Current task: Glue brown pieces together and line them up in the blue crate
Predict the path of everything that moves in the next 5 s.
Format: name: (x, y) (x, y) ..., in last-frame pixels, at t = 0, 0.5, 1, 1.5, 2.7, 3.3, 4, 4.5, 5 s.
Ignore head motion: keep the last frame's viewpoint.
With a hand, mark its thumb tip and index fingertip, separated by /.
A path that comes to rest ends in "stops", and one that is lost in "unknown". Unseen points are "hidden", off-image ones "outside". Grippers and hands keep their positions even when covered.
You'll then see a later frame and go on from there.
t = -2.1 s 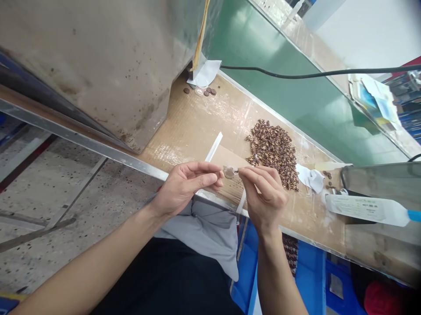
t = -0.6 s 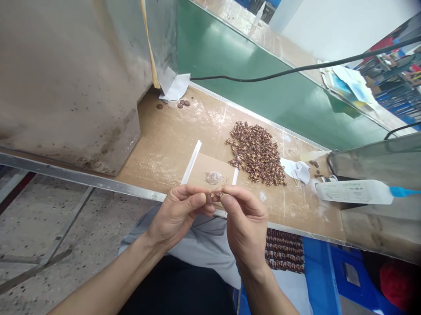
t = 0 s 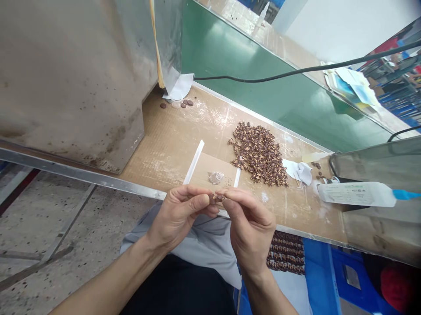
small brown figurine: (219, 199) (221, 202) (224, 203) (268, 186) (269, 222) (291, 257) (306, 250) (269, 266) (262, 267)
brown oval base: (212, 199) (216, 202) (220, 202) (265, 185) (264, 221) (285, 255) hidden hidden hidden
left hand: (213, 197)/(213, 195) (219, 197)/(217, 198) (223, 200)/(217, 198) (209, 192)/(211, 188) (255, 235)/(256, 235) (280, 259)/(286, 266) unknown
right hand: (224, 200)/(225, 196) (226, 204)/(228, 201) (228, 206)/(231, 205) (271, 191)/(267, 185) (270, 227)/(279, 226) (299, 266)/(315, 266) (307, 256)/(302, 252) (265, 267)/(267, 264) (260, 265)/(263, 264)

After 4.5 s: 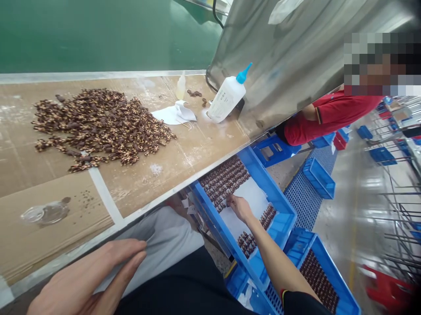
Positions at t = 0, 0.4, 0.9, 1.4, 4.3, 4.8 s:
right hand: (225, 203)/(227, 199) (223, 204)/(226, 201) (226, 200)/(227, 204) (129, 165)/(115, 162) (131, 193)/(116, 191) (127, 197)/(112, 196)

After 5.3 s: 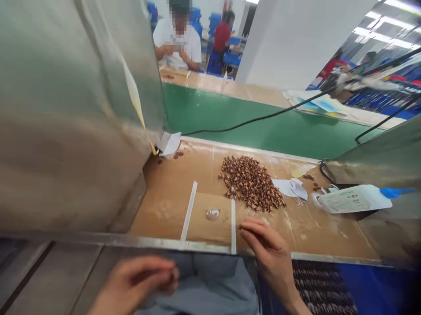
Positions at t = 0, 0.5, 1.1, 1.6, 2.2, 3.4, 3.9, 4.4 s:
small brown figurine: (241, 227) (215, 244) (233, 240) (238, 218) (211, 217) stops
left hand: (185, 243)/(186, 241) (214, 244)/(212, 246) (216, 261)/(218, 251) (198, 230)/(202, 225) (190, 226)/(195, 221) stops
right hand: (244, 234)/(241, 229) (221, 246)/(220, 243) (233, 240)/(232, 237) (243, 220)/(242, 214) (220, 217)/(211, 217) stops

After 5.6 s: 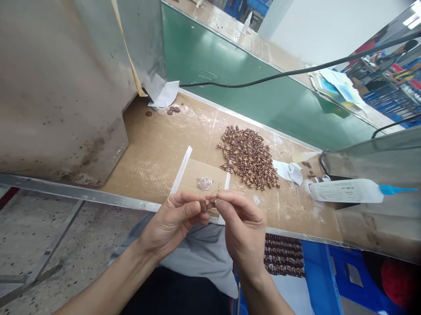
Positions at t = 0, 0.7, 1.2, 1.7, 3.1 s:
small brown figurine: (212, 202) (209, 204) (209, 205) (209, 209) (240, 191)
brown oval base: (203, 206) (201, 207) (204, 207) (205, 210) (239, 193)
left hand: (202, 205)/(203, 203) (202, 207)/(203, 203) (204, 205)/(202, 201) (208, 209)/(204, 205) (194, 201)/(193, 195)
right hand: (217, 203)/(218, 197) (215, 205)/(213, 202) (216, 209)/(213, 208) (217, 213)/(215, 212) (246, 197)/(239, 191)

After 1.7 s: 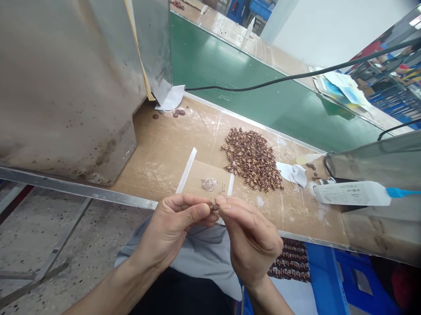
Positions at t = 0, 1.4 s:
small brown figurine: (216, 207) (244, 192)
brown oval base: (211, 208) (243, 193)
left hand: (215, 207)/(210, 203) (200, 200)/(198, 195)
right hand: (223, 212)/(222, 210) (250, 198)/(244, 192)

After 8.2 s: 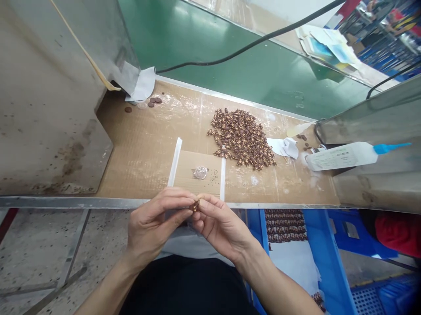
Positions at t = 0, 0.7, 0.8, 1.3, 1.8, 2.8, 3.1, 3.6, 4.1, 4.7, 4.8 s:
small brown figurine: (196, 206) (219, 167) (210, 170) (196, 175) (196, 176) (195, 173) (196, 173) (199, 172) (207, 171) (205, 183) (204, 184)
brown oval base: hidden (177, 185) (177, 187) (175, 189) (175, 189) (174, 188) (175, 188) (177, 188) (185, 184) (192, 189) (192, 190)
left hand: (191, 211)/(193, 204) (178, 190)/(178, 180) (176, 190)/(177, 181) (174, 190)/(176, 184) (173, 189)/(177, 183) (173, 188)/(177, 181) (174, 189)/(178, 182) (176, 188)/(179, 181) (183, 185)/(186, 178) (191, 187)/(192, 187) (191, 188)/(192, 187)
right hand: (199, 202)/(196, 202) (227, 170)/(223, 168) (217, 170)/(212, 170) (206, 175)/(196, 175) (205, 175)/(196, 175) (205, 173)/(195, 174) (205, 173)/(196, 174) (208, 172)/(199, 171) (214, 172)/(204, 171) (209, 183)/(206, 179) (208, 184)/(206, 180)

